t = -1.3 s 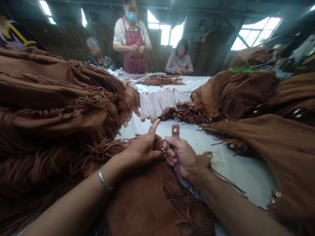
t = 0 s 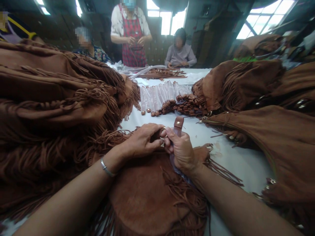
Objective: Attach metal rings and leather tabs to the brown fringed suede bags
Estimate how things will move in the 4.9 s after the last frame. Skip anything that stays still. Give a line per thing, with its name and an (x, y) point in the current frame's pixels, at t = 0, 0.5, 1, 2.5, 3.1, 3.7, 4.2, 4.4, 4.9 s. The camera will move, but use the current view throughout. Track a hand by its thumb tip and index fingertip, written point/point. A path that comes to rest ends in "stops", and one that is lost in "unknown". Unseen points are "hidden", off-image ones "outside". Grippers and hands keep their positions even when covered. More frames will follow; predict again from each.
brown leather strap in plastic wrap: (175, 159) (195, 158) (202, 154) (172, 139) (172, 143) (171, 142) (170, 142) stops
left hand: (165, 140)/(166, 137) (166, 139)/(162, 137) (167, 140)/(162, 136) (161, 138)/(158, 136) (164, 145)/(161, 144) (167, 145)/(161, 145) unknown
right hand: (167, 126)/(164, 134) (168, 125)/(166, 137) (175, 130)/(178, 138) (165, 136)/(175, 144) (168, 141)/(178, 146) (168, 139)/(175, 143) unknown

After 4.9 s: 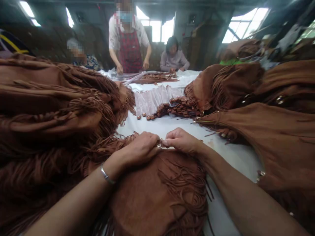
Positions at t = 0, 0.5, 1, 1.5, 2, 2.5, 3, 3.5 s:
brown leather strap in plastic wrap: (164, 144) (166, 146) (163, 141) (217, 145) (171, 136) (203, 150) (181, 127) (173, 133)
brown fringed suede bag: (155, 189) (157, 193) (158, 193) (159, 197) (154, 191) (146, 183) (156, 190) (157, 197)
metal ring: (159, 143) (162, 144) (159, 140) (164, 149) (162, 136) hidden hidden hidden
left hand: (161, 148)/(155, 148) (165, 150)/(159, 149) (160, 143)/(155, 143) (167, 157)/(162, 149) (162, 138)/(158, 138) (164, 132)/(160, 135) (177, 126)/(169, 140) (178, 148)/(180, 157)
right hand: (165, 143)/(170, 147) (163, 144)/(171, 148) (161, 140)/(168, 147) (165, 145)/(169, 149) (165, 131)/(167, 136) (202, 152)/(201, 153) (183, 109)/(178, 114) (174, 117)/(174, 120)

